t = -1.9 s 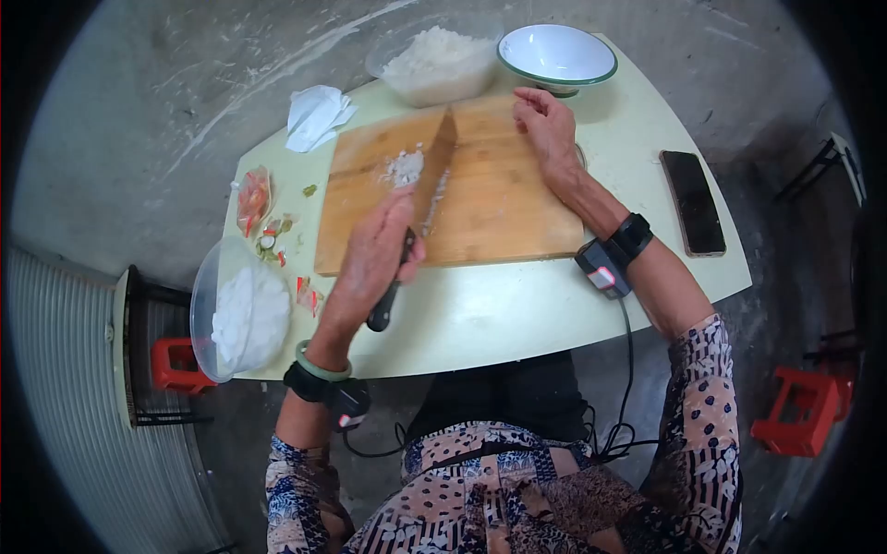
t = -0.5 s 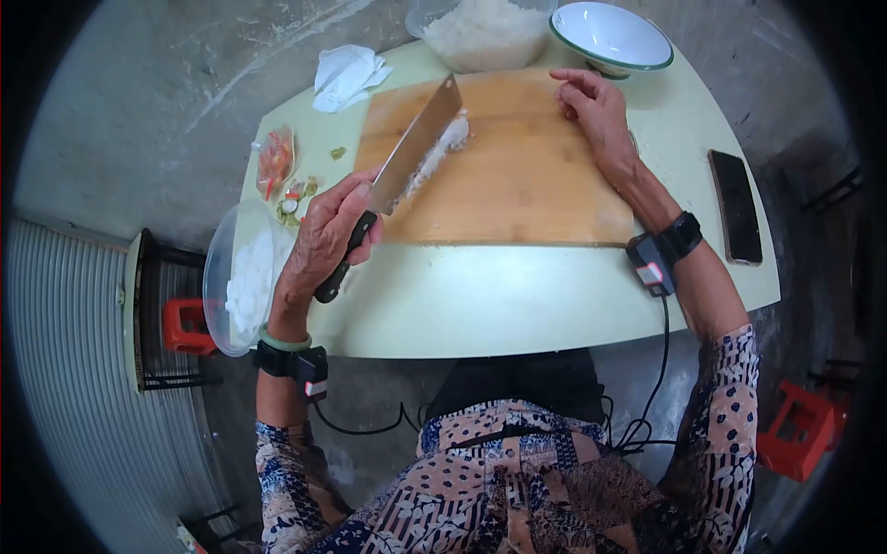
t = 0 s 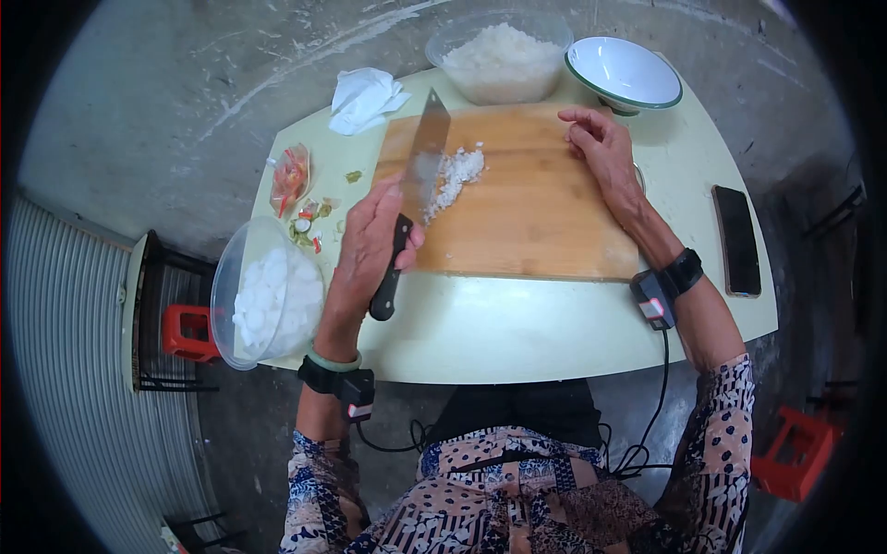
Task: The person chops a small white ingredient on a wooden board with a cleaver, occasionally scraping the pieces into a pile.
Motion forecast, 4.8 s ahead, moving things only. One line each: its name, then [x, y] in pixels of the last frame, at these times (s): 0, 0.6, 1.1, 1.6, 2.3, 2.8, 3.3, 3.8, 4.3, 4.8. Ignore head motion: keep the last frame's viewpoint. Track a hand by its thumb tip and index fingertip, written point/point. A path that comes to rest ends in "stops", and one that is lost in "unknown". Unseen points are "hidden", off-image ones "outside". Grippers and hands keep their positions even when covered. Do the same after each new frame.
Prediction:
cleaver with black handle: [419, 180] [438, 176] [439, 171] [440, 169] [446, 173] [455, 181] [450, 183] [434, 188] [430, 185] [439, 186]
left hand: [396, 186]/[414, 177] [423, 180]/[434, 171] [430, 174]/[444, 167] [427, 169]/[441, 162] [431, 178]/[452, 174] [441, 188]/[459, 181] [435, 188]/[452, 178] [418, 191]/[438, 186] [418, 189]/[433, 187] [419, 192]/[440, 183]

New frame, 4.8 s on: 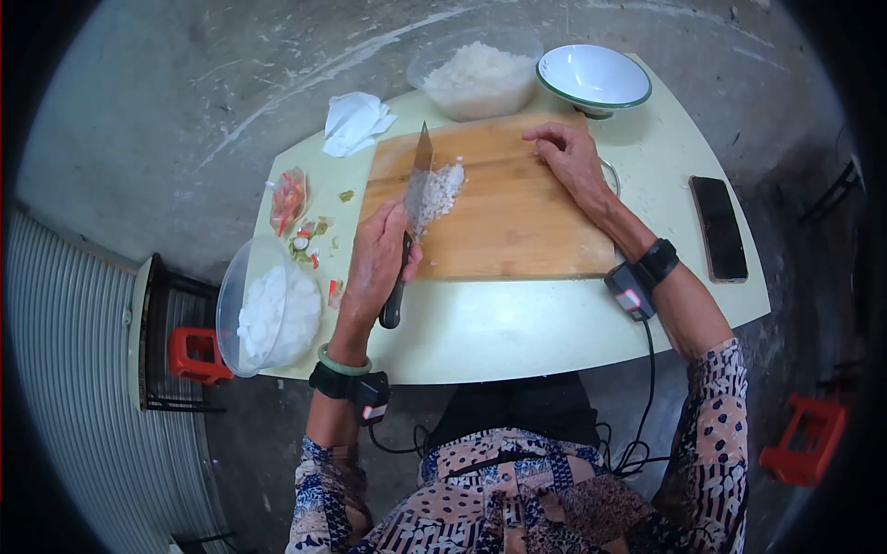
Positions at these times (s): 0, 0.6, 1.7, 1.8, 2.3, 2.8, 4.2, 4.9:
cleaver with black handle: [416, 198] [421, 197] [424, 195] [421, 190] [432, 188] [431, 196] [364, 211] [417, 215]
left hand: [397, 204]/[418, 196] [403, 203]/[423, 194] [411, 203]/[431, 203] [403, 197]/[424, 193] [420, 190]/[437, 181] [418, 199]/[428, 189] [357, 210]/[375, 204] [405, 228]/[426, 216]
right hand: [541, 146]/[525, 139] [540, 143]/[525, 136] [542, 146]/[526, 139] [541, 145]/[526, 138] [541, 146]/[526, 139] [522, 160]/[514, 158] [495, 149]/[486, 147] [504, 166]/[494, 163]

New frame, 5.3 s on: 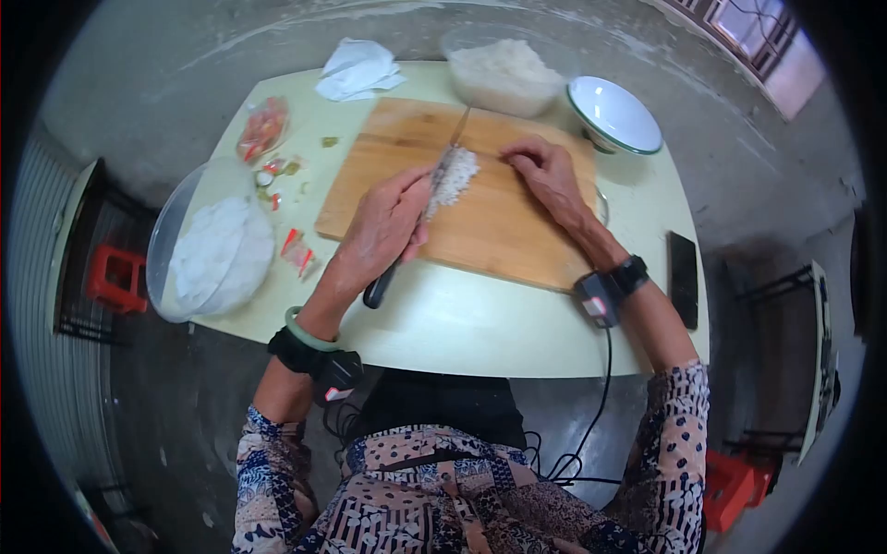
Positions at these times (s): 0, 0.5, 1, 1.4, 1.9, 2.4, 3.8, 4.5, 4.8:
cleaver with black handle: [438, 175] [448, 168] [467, 165] [472, 178] [469, 175] [496, 178] [455, 175] [421, 232] [467, 197]
left hand: [429, 184]/[439, 176] [432, 168]/[446, 165] [451, 174]/[464, 173] [459, 181]/[465, 182] [455, 186]/[465, 191] [484, 191]/[487, 188] [444, 175]/[453, 177] [420, 245]/[414, 226] [460, 216]/[459, 199]
right hand: [517, 162]/[505, 157] [518, 159]/[505, 153] [519, 163]/[506, 159] [523, 160]/[509, 155] [522, 161]/[513, 158] [534, 166]/[524, 168] stops

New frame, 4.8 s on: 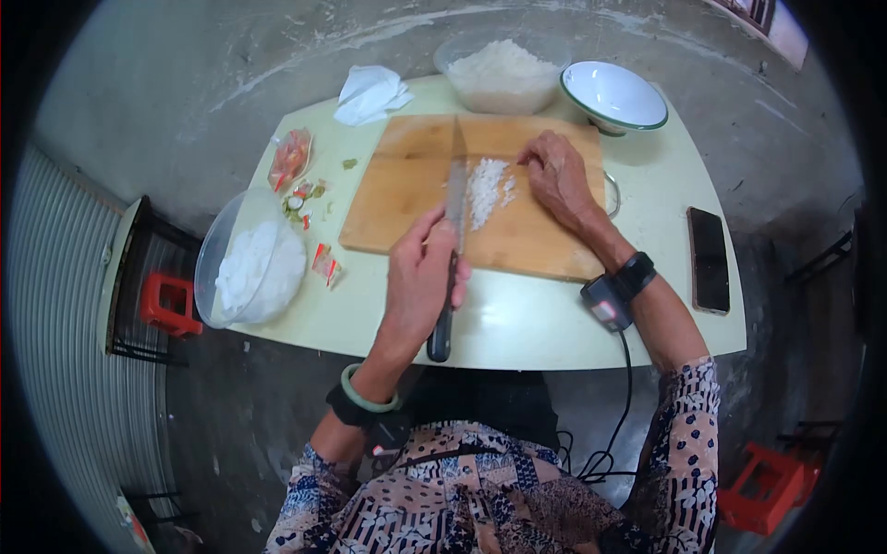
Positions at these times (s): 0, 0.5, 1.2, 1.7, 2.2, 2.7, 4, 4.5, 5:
cleaver with black handle: [456, 205] [425, 193] [469, 194] [455, 183] [463, 188] [461, 177] [481, 188] [492, 194] [494, 189]
left hand: [447, 224]/[453, 208] [417, 202]/[423, 194] [459, 216]/[466, 199] [445, 197]/[455, 190] [450, 201]/[460, 191] [448, 196]/[462, 183] [469, 206]/[475, 191] [478, 210]/[485, 196] [480, 207]/[484, 190]

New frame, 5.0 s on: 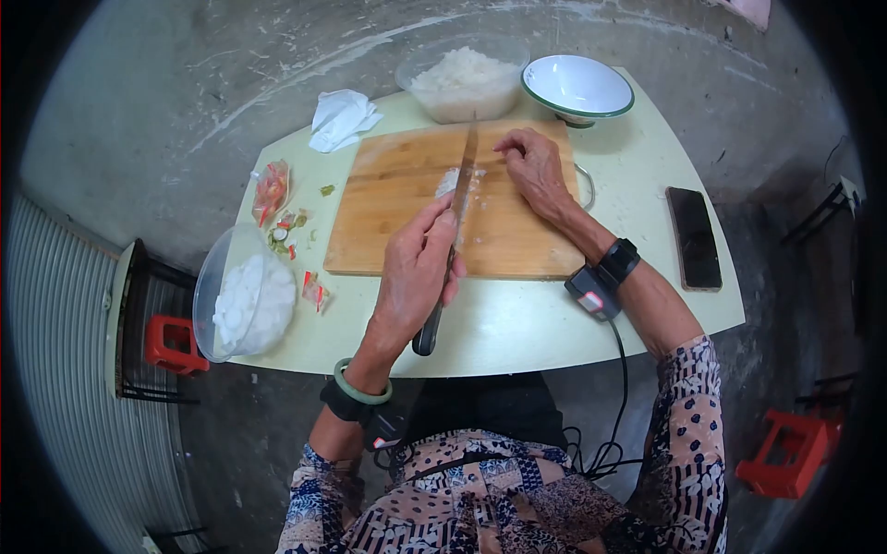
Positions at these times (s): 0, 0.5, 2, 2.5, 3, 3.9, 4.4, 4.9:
cleaver with black handle: [460, 199] [466, 194] [457, 201] [452, 207] [449, 207] [457, 210] [462, 219] [449, 217]
left hand: [447, 219]/[452, 202] [457, 207]/[466, 197] [448, 208]/[459, 201] [441, 215]/[452, 206] [438, 214]/[450, 204] [441, 218]/[453, 210] [448, 237]/[456, 223] [436, 227]/[441, 219]

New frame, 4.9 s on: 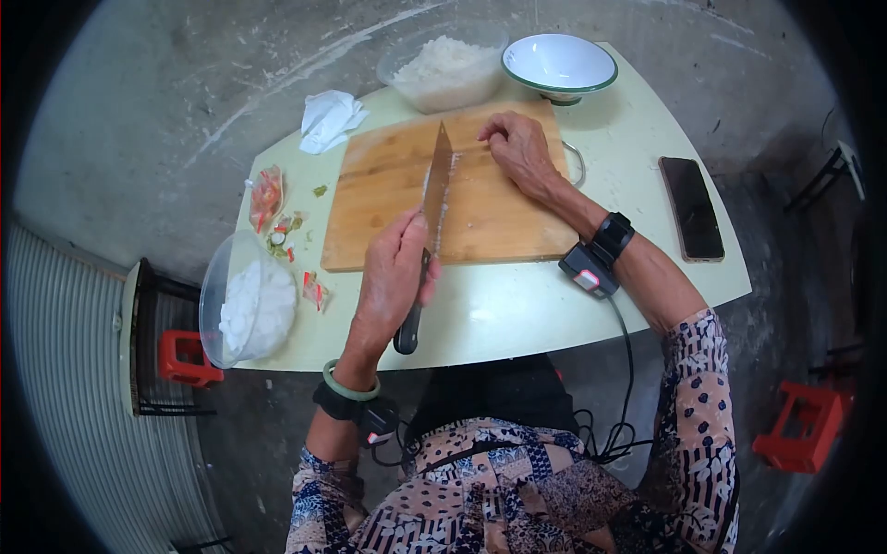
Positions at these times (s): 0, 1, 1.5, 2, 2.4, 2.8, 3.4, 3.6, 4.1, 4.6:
cleaver with black handle: [434, 205] [425, 192] [433, 206] [427, 203] [433, 186] [432, 184] [439, 183] [438, 192] [429, 195] [424, 199]
left hand: [421, 216]/[427, 208] [412, 211]/[421, 195] [421, 224]/[428, 210] [415, 216]/[421, 202] [417, 195]/[429, 188] [421, 196]/[430, 184] [422, 195]/[435, 186] [423, 199]/[433, 189] [416, 202]/[427, 191] [406, 214]/[419, 202]

